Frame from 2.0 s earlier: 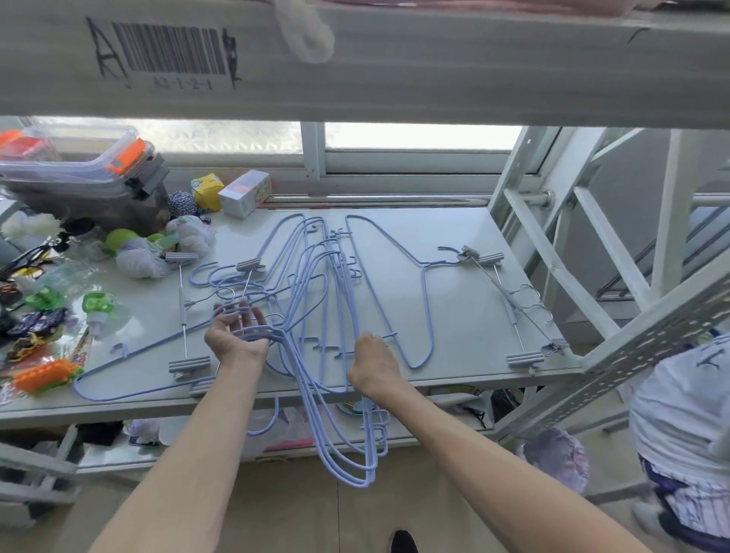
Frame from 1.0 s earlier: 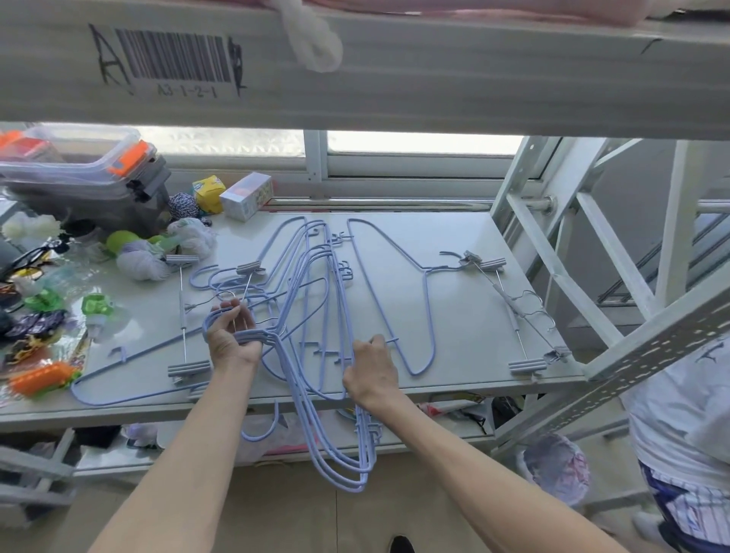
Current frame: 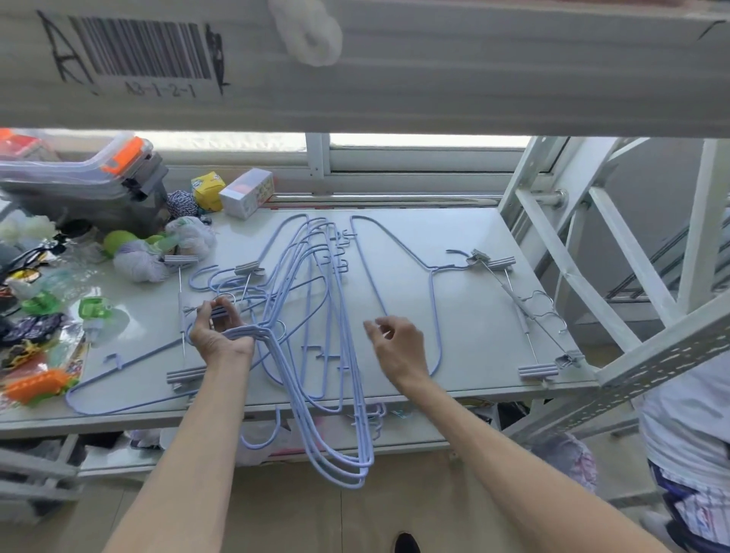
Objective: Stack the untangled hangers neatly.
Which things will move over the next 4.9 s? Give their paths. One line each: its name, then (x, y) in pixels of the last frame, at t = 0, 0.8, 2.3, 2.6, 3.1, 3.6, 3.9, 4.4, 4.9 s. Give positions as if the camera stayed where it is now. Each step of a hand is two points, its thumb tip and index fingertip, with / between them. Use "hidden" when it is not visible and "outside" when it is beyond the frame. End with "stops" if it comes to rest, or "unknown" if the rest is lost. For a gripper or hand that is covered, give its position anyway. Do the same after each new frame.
bunch of blue hangers: (310, 348) (309, 345) (321, 341) (326, 340) (323, 343) stops
blue wire hanger: (403, 287) (403, 287) (399, 287) (409, 286) (432, 291) (435, 296) (416, 272) (334, 333) (319, 337)
left hand: (213, 299)/(208, 304) (210, 305)/(205, 305) (214, 313)/(214, 313) (215, 314)/(215, 314) (219, 315)/(220, 316) (217, 316)/(221, 316) stops
right hand: (367, 321)/(373, 328) (382, 347)/(427, 327) (426, 297)/(408, 290) (436, 294)/(417, 292) (474, 302)/(455, 304) (480, 312)/(463, 313) (446, 275)/(430, 276) (352, 385)/(326, 340) (325, 389)/(305, 359)

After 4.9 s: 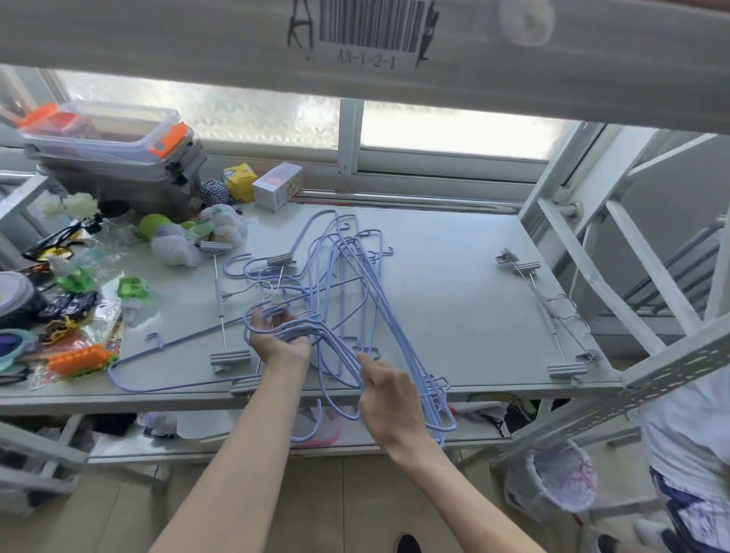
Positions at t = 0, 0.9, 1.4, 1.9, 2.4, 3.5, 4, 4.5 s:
blue wire hanger: (367, 325) (396, 290) (426, 293) (414, 268) (363, 329) hidden hidden hidden
left hand: (259, 305)/(267, 305) (260, 302)/(268, 303) (264, 304)/(265, 303) (264, 303)/(266, 303) (251, 304)/(271, 305) (235, 292)/(268, 296) (249, 270)/(264, 297) (237, 294)/(256, 318)
right hand: (374, 375)/(353, 346) (429, 302)/(419, 291) (464, 298)/(452, 291) (439, 299)/(426, 268) (345, 380)/(348, 362) (332, 367)/(407, 324) (335, 360)/(398, 333) (333, 359)/(416, 316)

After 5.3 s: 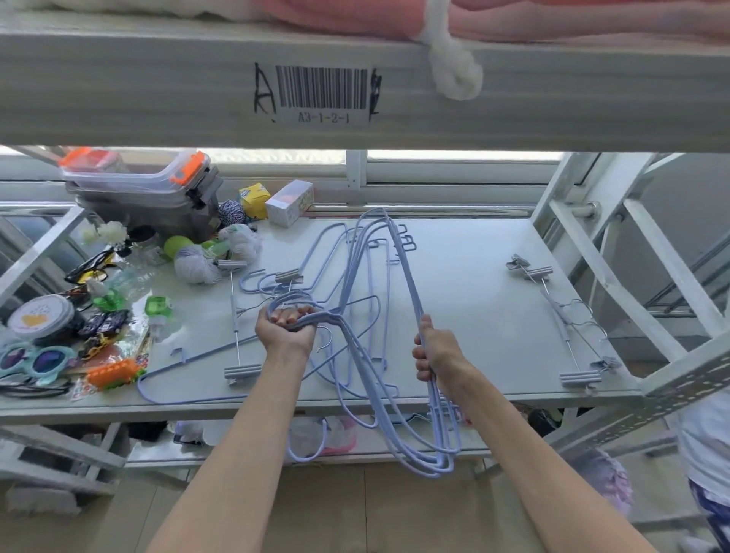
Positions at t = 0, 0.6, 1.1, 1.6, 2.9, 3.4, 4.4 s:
bunch of blue hangers: (386, 336) (336, 352) (321, 351) (306, 363) (217, 385) (216, 391) (221, 391)
metal clip hanger: (278, 330) (278, 330) (278, 330) (278, 330) (278, 330) (273, 334) (293, 315)
left hand: (274, 303)/(274, 320) (235, 279)/(238, 285) (218, 299)/(220, 301) (195, 312)/(199, 311) (47, 367)/(65, 361) (51, 376)/(67, 368) (52, 368)/(72, 359)
right hand: (425, 313)/(420, 339) (377, 330)/(361, 355) (358, 325)/(347, 358) (338, 326)/(334, 356) (289, 371)/(307, 364) (288, 344)/(298, 351) (302, 332)/(306, 349)

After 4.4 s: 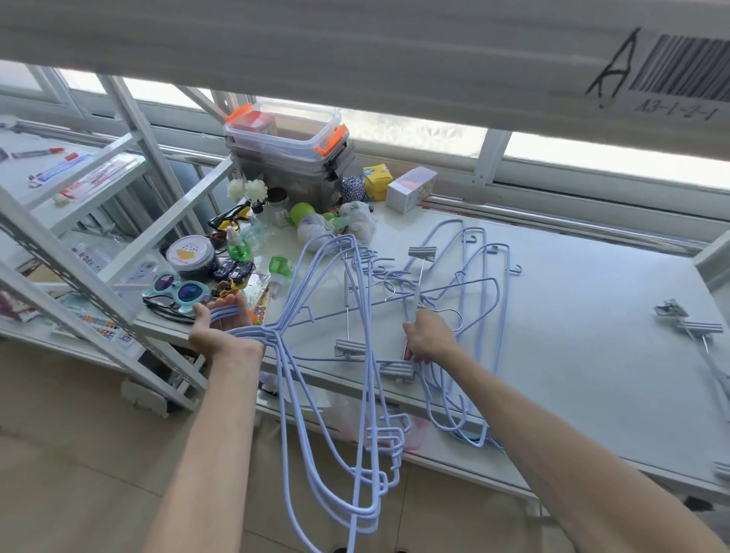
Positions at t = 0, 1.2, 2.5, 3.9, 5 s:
bunch of blue hangers: (328, 363) (342, 365) (352, 342) (421, 353) (611, 395)
metal clip hanger: (412, 308) (399, 312) (405, 300) (505, 304) (638, 353)
left hand: (203, 303)/(219, 299) (223, 298)/(237, 300) (228, 277)/(245, 280) (313, 262)/(326, 269) (515, 291)/(539, 301)
right hand: (410, 326)/(413, 345) (390, 364)/(415, 368) (426, 352)/(434, 352) (520, 339)/(519, 349) (676, 397)/(675, 401)

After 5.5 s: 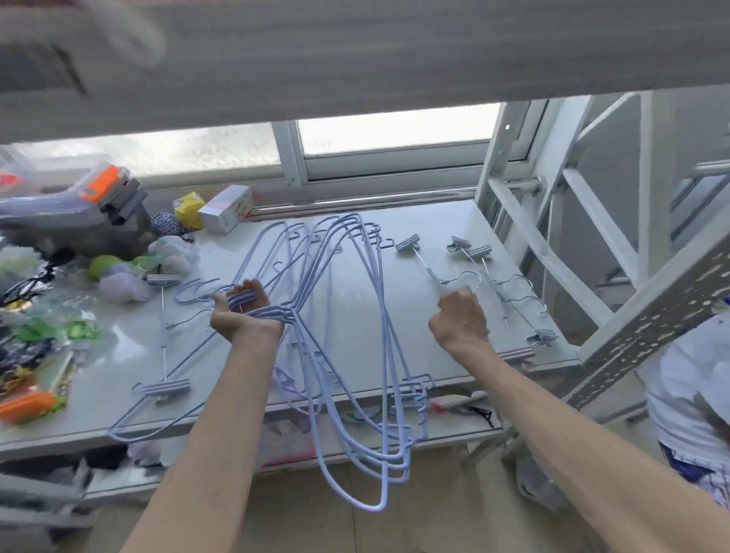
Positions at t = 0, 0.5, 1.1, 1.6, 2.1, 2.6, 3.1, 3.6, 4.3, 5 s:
bunch of blue hangers: (348, 340) (204, 362) (102, 381) (92, 384) (112, 381) (153, 367) (307, 339) (378, 339) (367, 330) (235, 355)
metal clip hanger: (163, 333) (163, 333) (162, 331) (156, 328) (174, 323) (215, 298) (365, 275) (467, 276) (471, 274) (461, 277)
left hand: (220, 287)/(234, 288) (58, 305)/(73, 309) outside outside outside outside (164, 287)/(175, 287) (261, 271)/(274, 273) (251, 266)/(268, 268) (92, 318)/(103, 317)
right hand: (444, 313)/(446, 302) (284, 346)/(286, 348) (160, 361)/(158, 366) (154, 370)/(147, 367) (172, 348)/(169, 351) (215, 321)/(209, 330) (373, 296)/(366, 300) (465, 299)/(459, 304) (465, 295)/(466, 286) (319, 315)/(318, 321)

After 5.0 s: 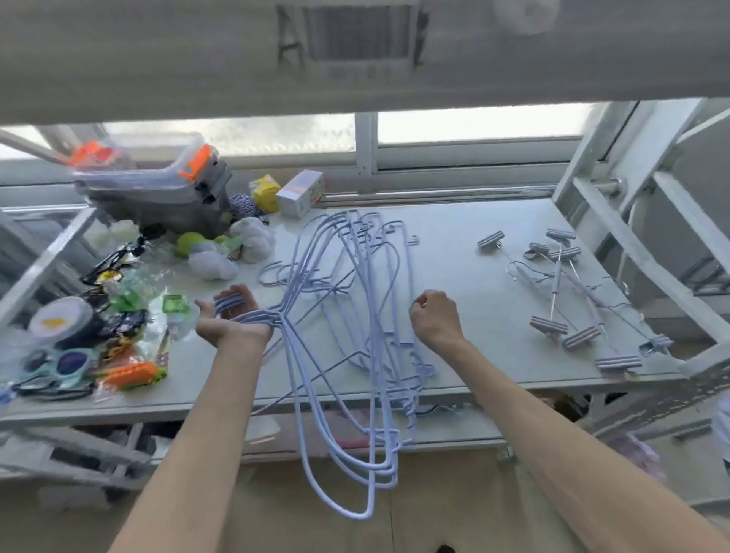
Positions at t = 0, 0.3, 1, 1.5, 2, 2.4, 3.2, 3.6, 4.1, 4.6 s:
bunch of blue hangers: (334, 340) (275, 341) (247, 350) (270, 355) (285, 358) (305, 354) (301, 352) (308, 350) (319, 345) (314, 351)
blue wire hanger: (325, 340) (325, 340) (333, 332) (337, 326) (360, 307) (386, 279) (321, 325) hidden hidden hidden
left hand: (206, 294)/(219, 293) (140, 288)/(150, 289) (100, 308)/(118, 310) (129, 311)/(146, 313) (143, 311)/(162, 311) (171, 307)/(191, 306) (181, 304)/(213, 306) (197, 297)/(216, 309) (181, 307)/(217, 329) (206, 309)/(211, 328)
right hand: (419, 307)/(415, 313) (360, 322)/(380, 315) (340, 342)/(365, 326) (359, 293)/(357, 289) (379, 279)/(364, 269) (372, 265)/(357, 258) (284, 346)/(285, 317) (274, 349)/(275, 310) (284, 370)/(280, 322) (281, 370)/(282, 329)

